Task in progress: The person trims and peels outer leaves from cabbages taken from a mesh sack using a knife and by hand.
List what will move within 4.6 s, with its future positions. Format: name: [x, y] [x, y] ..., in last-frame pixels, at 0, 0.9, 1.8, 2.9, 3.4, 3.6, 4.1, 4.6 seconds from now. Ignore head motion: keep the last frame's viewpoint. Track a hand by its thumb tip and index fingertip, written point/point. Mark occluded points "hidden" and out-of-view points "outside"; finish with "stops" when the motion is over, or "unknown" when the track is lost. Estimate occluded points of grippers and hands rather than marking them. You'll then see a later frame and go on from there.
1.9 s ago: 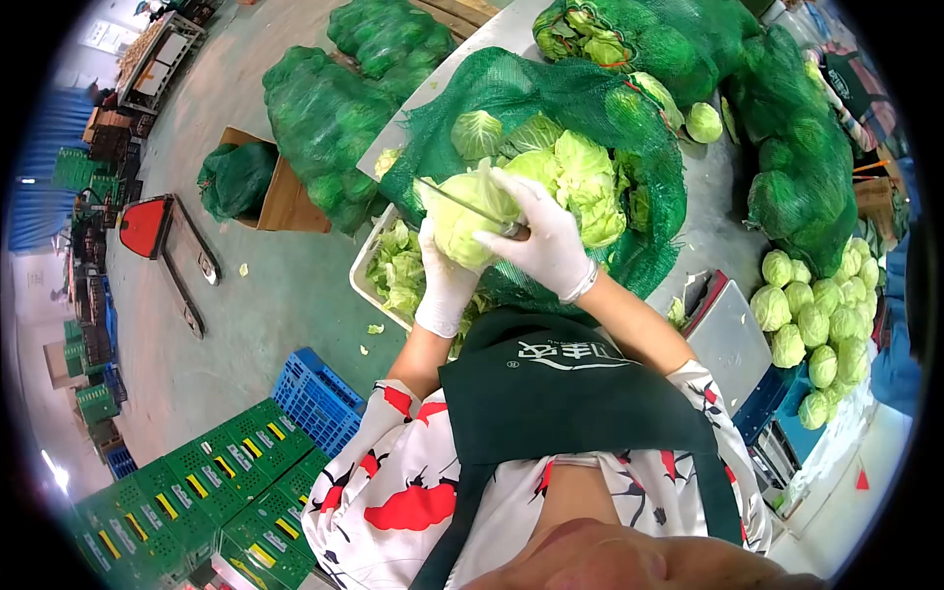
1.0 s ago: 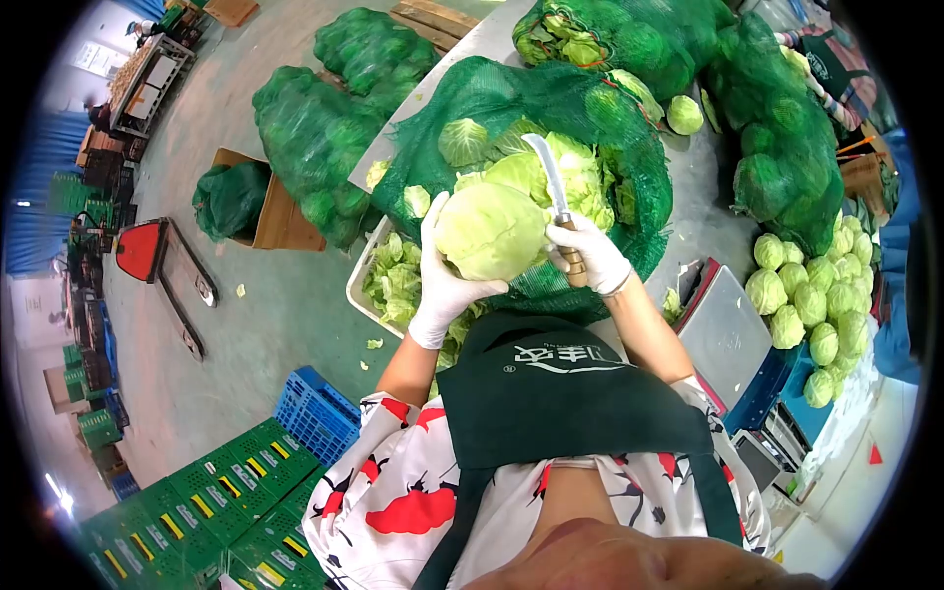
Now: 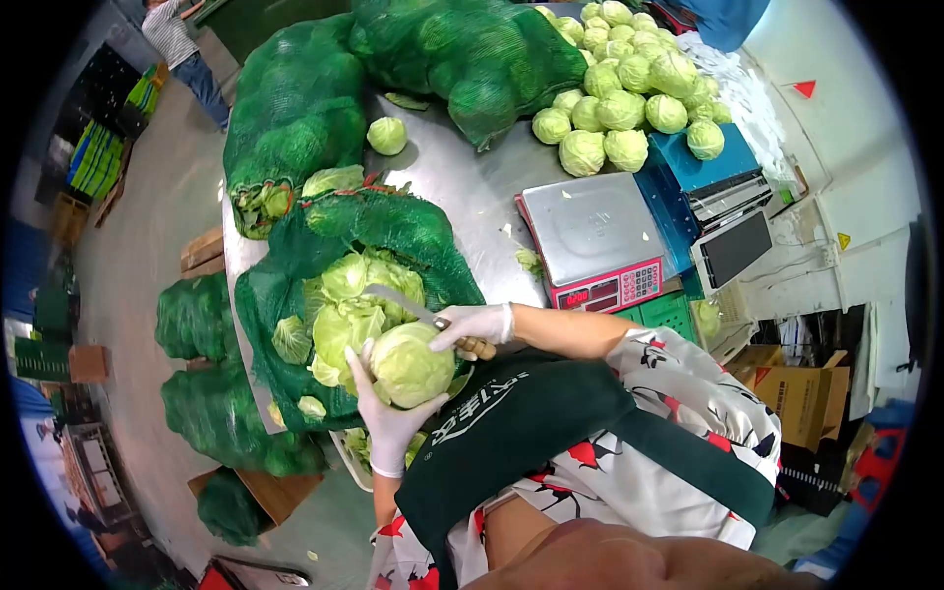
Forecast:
curved knife with wooden handle: [420, 313] [554, 141] [558, 128] [593, 107] [385, 241] [408, 165] [416, 165] [427, 157]
pale green cabbage: [411, 364] [540, 161] [532, 155] stops
pale green cabbage: [386, 136] [387, 131] [415, 131] [554, 119] stops
left hand: [444, 396]/[348, 347] [397, 124]/[361, 130] [418, 121]/[410, 125] [423, 262]/[407, 243] [389, 328]/[356, 290] [379, 359]/[351, 331] [403, 276]/[383, 250] [422, 251]/[412, 210]
right hand: [428, 349]/[430, 349] [532, 161]/[555, 134] [540, 144]/[539, 142] [570, 124]/[584, 122] [391, 256]/[388, 205] [414, 188]/[413, 180] [411, 196]/[413, 191] [423, 188]/[423, 184]

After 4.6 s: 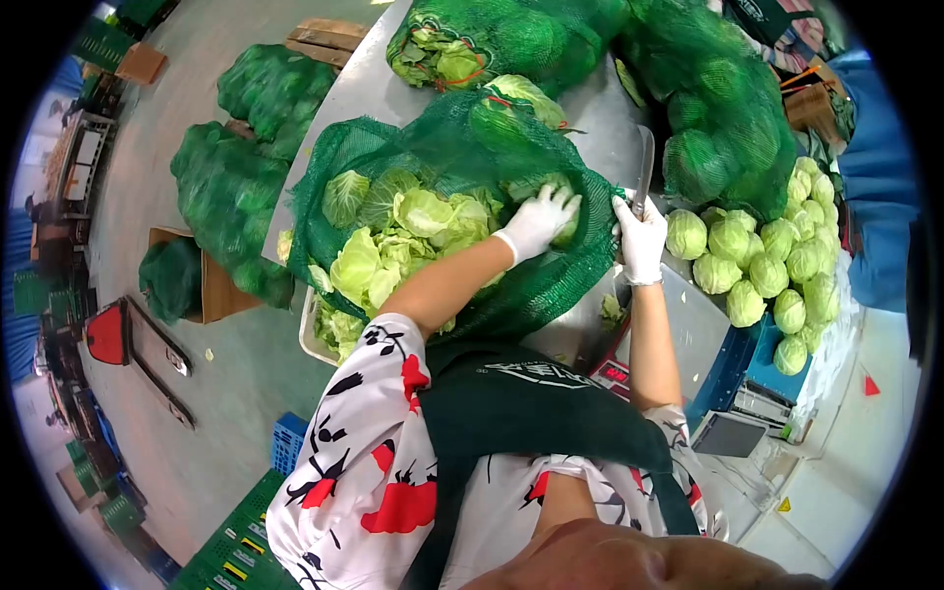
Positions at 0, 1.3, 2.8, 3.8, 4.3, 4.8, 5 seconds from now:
curved knife with wooden handle: [643, 180] [472, 236] [472, 247] [458, 237] [410, 261] [431, 246] [439, 223]
pale green cabbage: [552, 209] [447, 240] [428, 276] [416, 279] [406, 274] [411, 280] [411, 272]
green mesh sack: [457, 211] [431, 218] stops
left hand: [550, 233]/[576, 194] [460, 278]/[419, 223] [442, 302]/[399, 266] [432, 301]/[388, 267] [426, 293]/[380, 254] [437, 301]/[378, 270] [426, 295]/[383, 263]
right hand: [616, 199]/[616, 195] [486, 261]/[493, 255] [466, 286]/[473, 283] [461, 241]/[455, 253] [422, 267]/[421, 238] [412, 266]/[435, 212] [434, 249]/[442, 222]

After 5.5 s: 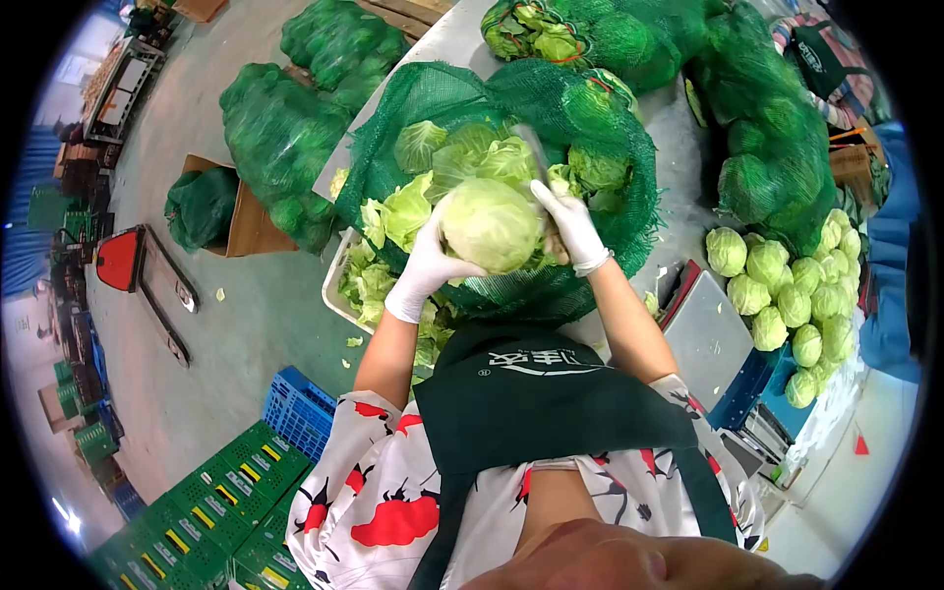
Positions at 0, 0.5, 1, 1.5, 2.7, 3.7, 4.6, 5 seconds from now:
curved knife with wooden handle: [541, 180] [563, 184] [502, 223] [508, 208] hidden [480, 206] [519, 201] [565, 179]
pale green cabbage: [491, 226] [493, 228] [493, 233] [480, 232] [474, 248] [471, 252] [469, 253] [420, 239]
left hand: [488, 271]/[467, 192] [503, 254]/[479, 211] [496, 264]/[469, 203] [495, 268]/[443, 221] [482, 281]/[441, 227] [486, 276]/[452, 224] [473, 261]/[452, 211] [419, 245]/[447, 210]
right hand: [536, 185]/[527, 200] [543, 205]/[541, 199] [508, 232]/[517, 207] [511, 211]/[509, 208] [501, 197]/[512, 181] [469, 235]/[485, 212] [503, 225]/[505, 212] [545, 201]/[564, 174]

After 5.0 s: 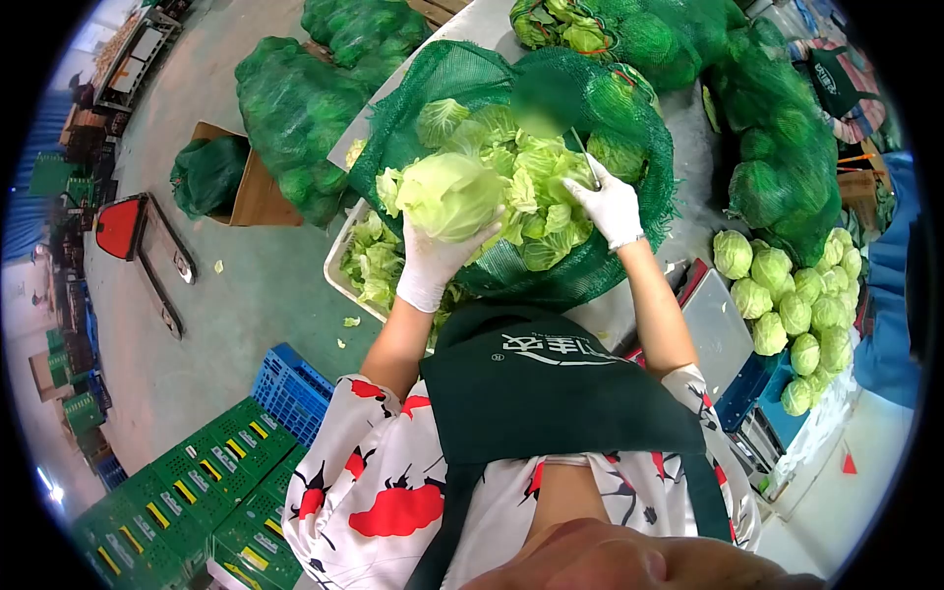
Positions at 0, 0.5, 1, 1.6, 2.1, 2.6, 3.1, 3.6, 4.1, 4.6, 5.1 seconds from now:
curved knife with wooden handle: [587, 162] [516, 235] [516, 285] [521, 161] hidden hidden hidden [642, 187] [673, 181] [638, 192] [599, 203]
pale green cabbage: [450, 196] [461, 185] [460, 177] [492, 171] [503, 179] [743, 256] [801, 266] [792, 258] stops
pale green cabbage: [617, 155] [617, 155] [617, 155] [617, 155] [617, 155] [617, 155] [617, 155] [589, 178] [608, 175] [548, 168] [501, 224]
left hand: [444, 207]/[472, 178] [446, 186]/[473, 161] [430, 173]/[463, 155] [474, 174]/[488, 163] [512, 182]/[505, 166] [635, 207]/[635, 189] [579, 146]/[573, 135] [627, 172]/[609, 157] [614, 184]/[594, 155] [526, 221]/[508, 132] [467, 252]/[455, 187]
right hand: [567, 181]/[586, 158] [528, 246]/[516, 235] [527, 298]/[506, 288] [510, 210]/[536, 150] [562, 241]/[604, 180] [755, 269]/[764, 263] [805, 266]/[807, 285] [640, 206]/[626, 203] [656, 190]/[652, 186] [663, 190]/[671, 184] [585, 215]/[593, 190]

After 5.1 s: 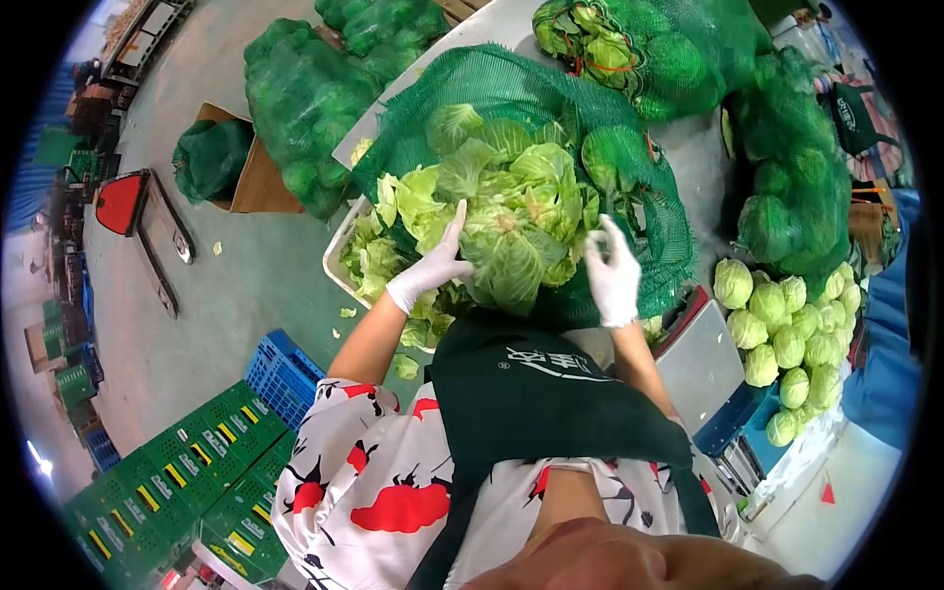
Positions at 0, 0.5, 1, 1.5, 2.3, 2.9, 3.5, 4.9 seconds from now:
curved knife with wooden handle: [607, 232] [562, 242] [554, 222] [546, 204] [570, 216] [508, 216] [540, 225] [564, 206]
pale green cabbage: [506, 245] [529, 224] [535, 221] [507, 223] [492, 234] [494, 238] [506, 249] [542, 221]
left hand: [469, 271]/[462, 202] [541, 244]/[497, 189] [543, 246]/[505, 197] [504, 242]/[489, 198] [499, 269]/[469, 204] [492, 266]/[470, 203] [512, 282]/[479, 210] [553, 249]/[527, 187]
right hand: [592, 244]/[603, 220] [558, 255]/[568, 251] [564, 239]/[571, 238] [518, 234]/[551, 205] [560, 236]/[562, 218] [514, 227]/[520, 200] [517, 238]/[557, 198] [563, 226]/[581, 209]

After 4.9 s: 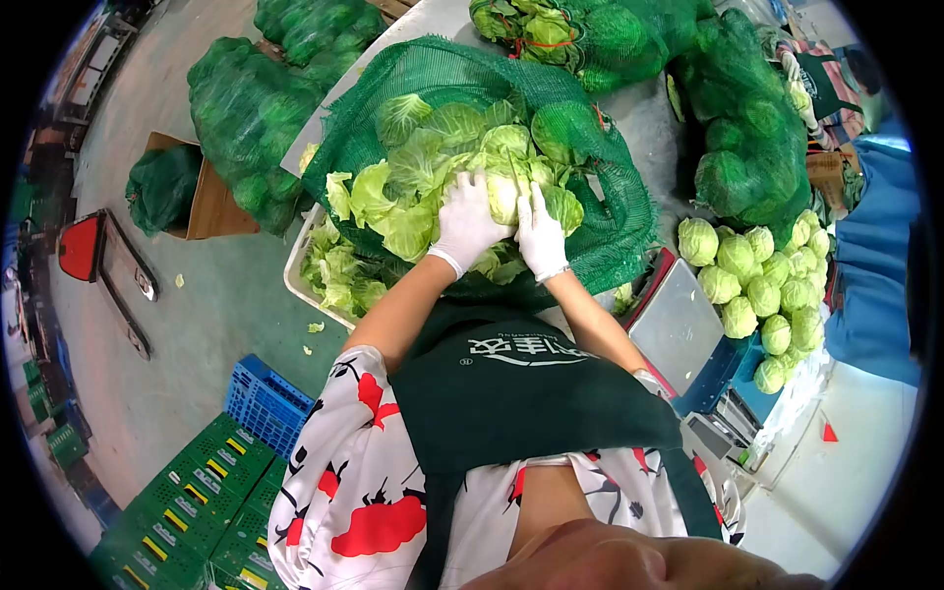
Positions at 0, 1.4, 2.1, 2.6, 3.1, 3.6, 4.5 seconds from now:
curved knife with wooden handle: [518, 183] [492, 174] [505, 181] [518, 188] [492, 167] [559, 201] [484, 186]
pale green cabbage: [497, 201] [487, 198] [448, 223] [473, 193] [477, 220] [492, 222] [480, 202]
left hand: [512, 227]/[478, 168] [502, 223]/[451, 174] [445, 225]/[431, 213] [469, 229]/[429, 151] [473, 241]/[471, 199] [500, 274]/[457, 176] [501, 229]/[465, 174]
right hand: [519, 203]/[536, 185] [499, 178]/[501, 159] [529, 159]/[531, 163] [514, 191]/[494, 177] [490, 211]/[498, 162] [547, 190]/[533, 186] [493, 202]/[509, 180]

